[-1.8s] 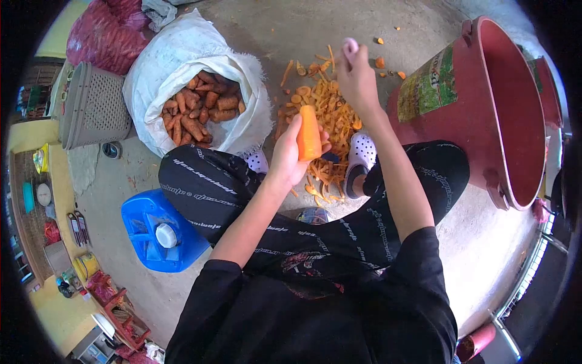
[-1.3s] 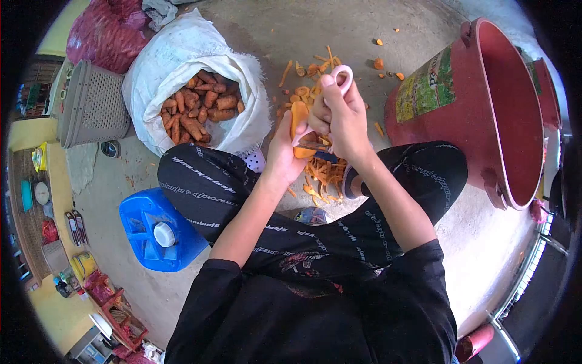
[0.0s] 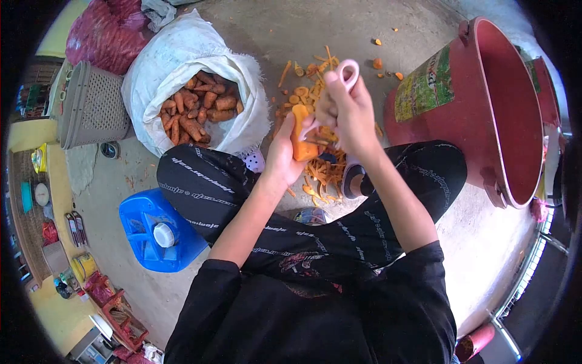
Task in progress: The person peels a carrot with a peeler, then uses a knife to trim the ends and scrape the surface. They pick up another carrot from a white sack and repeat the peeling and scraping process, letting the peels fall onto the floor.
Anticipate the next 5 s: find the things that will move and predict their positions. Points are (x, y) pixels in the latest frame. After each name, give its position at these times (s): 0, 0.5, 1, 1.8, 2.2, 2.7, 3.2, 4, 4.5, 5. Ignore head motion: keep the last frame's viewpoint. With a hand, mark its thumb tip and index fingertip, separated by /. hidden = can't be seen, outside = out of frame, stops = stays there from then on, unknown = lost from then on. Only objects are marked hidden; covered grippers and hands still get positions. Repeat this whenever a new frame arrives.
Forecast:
peeled orange carrot: (303, 134) (301, 133) (314, 143) (298, 129) (301, 130) (300, 128) (318, 140) (303, 133) (311, 139) (307, 133)
pink vegetable peeler: (331, 104) (318, 112) (328, 88) (322, 112) (323, 111) (319, 111) (349, 76) (322, 112) (331, 83) (346, 76)
left hand: (291, 113)/(309, 114) (286, 114)/(296, 126) (300, 122)/(316, 127) (287, 115)/(304, 109) (287, 114)/(305, 111) (289, 114)/(303, 112) (307, 123)/(328, 123) (292, 121)/(301, 115) (297, 121)/(314, 120) (293, 114)/(310, 117)
right hand: (329, 76)/(333, 83) (313, 84)/(318, 90) (330, 55)/(332, 63) (324, 78)/(327, 90) (326, 75)/(329, 88) (319, 76)/(323, 87) (345, 54)/(352, 56) (320, 81)/(324, 90) (330, 54)/(334, 64) (351, 49)/(351, 60)

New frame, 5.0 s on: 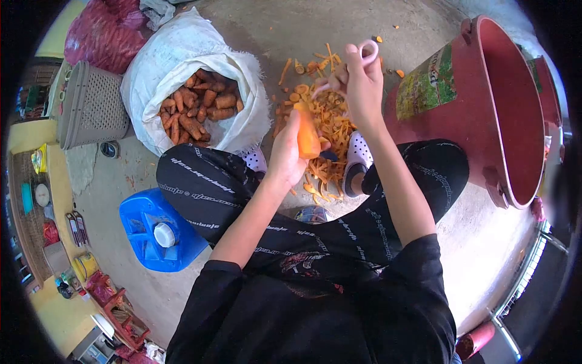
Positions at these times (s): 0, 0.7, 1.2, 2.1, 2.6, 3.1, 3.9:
peeled orange carrot: (307, 132) (298, 127) (306, 127) (317, 138) (304, 131) (304, 131) (322, 147)
pink vegetable peeler: (347, 75) (323, 111) (319, 114) (359, 60) (320, 112) (320, 111) (340, 78)
left hand: (294, 113)/(311, 115) (282, 112)/(303, 110) (297, 116)/(308, 108) (304, 121)/(328, 119) (293, 114)/(308, 110) (289, 117)/(308, 114) (307, 129)/(327, 127)
right hand: (352, 47)/(352, 58) (327, 76)/(332, 86) (315, 80)/(321, 88) (349, 40)/(355, 45) (316, 79)/(320, 89) (318, 80)/(322, 90) (338, 52)/(342, 63)

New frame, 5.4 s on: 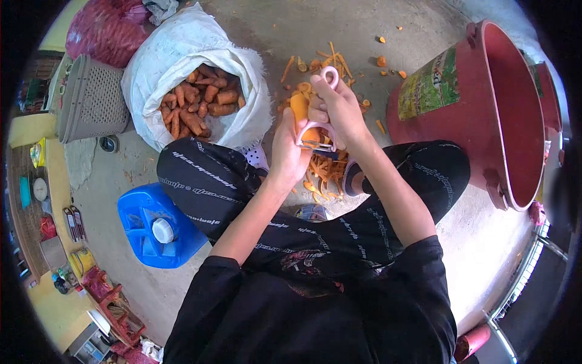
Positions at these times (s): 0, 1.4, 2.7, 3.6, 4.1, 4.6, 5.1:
peeled orange carrot: (305, 121) (310, 123) (318, 147) (312, 127) (321, 139) (313, 131) (310, 134)
pink vegetable peeler: (322, 110) (327, 108) (335, 94) (328, 111) (357, 69) (330, 109) (359, 63)
left hand: (289, 109)/(310, 105) (296, 109)/(313, 108) (301, 117)/(318, 114) (298, 110)/(311, 109) (310, 121)/(328, 120) (299, 111)/(318, 111) (298, 110)/(320, 114)
right hand: (318, 77)/(323, 86) (323, 75)/(327, 84) (334, 64)/(338, 73) (325, 81)/(327, 89) (356, 44)/(359, 53) (330, 75)/(334, 87) (351, 45)/(357, 53)

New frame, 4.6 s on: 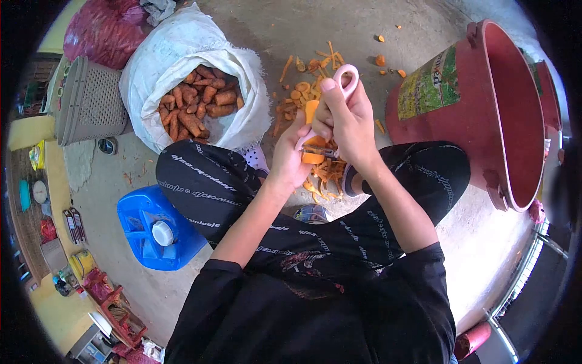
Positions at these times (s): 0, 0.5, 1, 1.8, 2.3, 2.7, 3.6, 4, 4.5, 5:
peeled orange carrot: (313, 133) (309, 136) (311, 136) (311, 137) (309, 129) (314, 133) (322, 142) (310, 132) (320, 142) (308, 130)
pink vegetable peeler: (329, 112) (359, 63) (334, 107) (350, 65) (327, 112) (350, 66) (339, 66) (344, 86) (344, 69) (330, 110)
left hand: (298, 113)/(317, 113) (298, 112)/(319, 116) (300, 112)/(315, 119) (298, 115)/(319, 118) (296, 114)/(310, 114) (302, 113)/(324, 110) (312, 118)/(333, 125) (295, 113)/(315, 114) (304, 121)/(326, 126) (293, 111)/(306, 118)
right hand: (329, 77)/(333, 89) (350, 45)/(356, 53) (331, 76)/(335, 83) (339, 48)/(345, 54) (324, 80)/(329, 88) (340, 50)/(349, 52) (331, 52)/(338, 55) (345, 55)/(348, 64) (340, 45)/(345, 52) (327, 78)/(330, 85)

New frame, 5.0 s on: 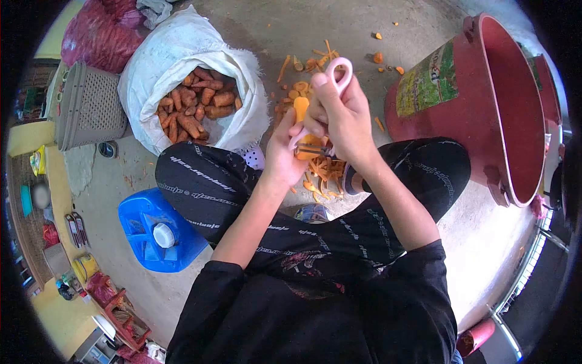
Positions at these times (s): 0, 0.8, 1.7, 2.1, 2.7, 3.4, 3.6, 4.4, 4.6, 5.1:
peeled orange carrot: (305, 129) (309, 134) (304, 130) (315, 140) (289, 124) (310, 133) (539, 88) hidden hidden hidden
pink vegetable peeler: (325, 108) (343, 67) (321, 113) (357, 62) (332, 129) (355, 153) hidden hidden hidden (328, 101)
unpeeled carrot: (238, 103) (238, 103) (238, 103) (238, 103) (238, 103) (238, 103) (238, 103) (237, 100) (236, 97) (214, 95)
left hand: (290, 111)/(303, 118) (294, 114)/(313, 114) (292, 112)/(311, 109) (302, 118)/(327, 117) (295, 114)/(295, 112) (243, 95)/(252, 85) (151, 111)/(163, 105) (241, 100)/(238, 112) (242, 100)/(239, 110) (225, 108)/(225, 108)
right hand: (321, 76)/(325, 83) (334, 45)/(340, 51) (311, 79)/(317, 87) (353, 38)/(356, 44) (302, 132)/(313, 129) (318, 155)/(329, 124) (525, 119)/(537, 116) (493, 67)/(504, 67) (393, 28)/(406, 30) (316, 138)/(319, 132)

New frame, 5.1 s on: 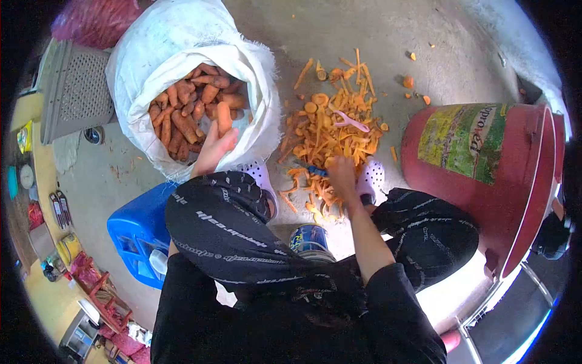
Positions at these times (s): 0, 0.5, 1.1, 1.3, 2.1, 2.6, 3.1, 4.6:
unpeeled carrot: (224, 119) (196, 148) (324, 194) (338, 203) (346, 208) (345, 206) (343, 205) (338, 197)
blue-handled knife: (315, 170) (331, 163) (377, 142) (382, 168) (350, 185) (348, 186) (346, 186) (361, 171)
left hand: (234, 129)/(233, 125) (210, 153)/(201, 130) (326, 188)/(320, 177) (336, 196)/(335, 186) (340, 202)/(340, 190) (340, 201)/(341, 187) (339, 201)/(340, 190) (345, 194)/(338, 177)
right hand: (329, 165)/(334, 158) (324, 183)/(325, 180) (381, 168)/(378, 163) (383, 199)/(382, 191) (334, 229)/(365, 212) (334, 230)/(365, 209) (338, 226)/(369, 213) (341, 236)/(385, 200)

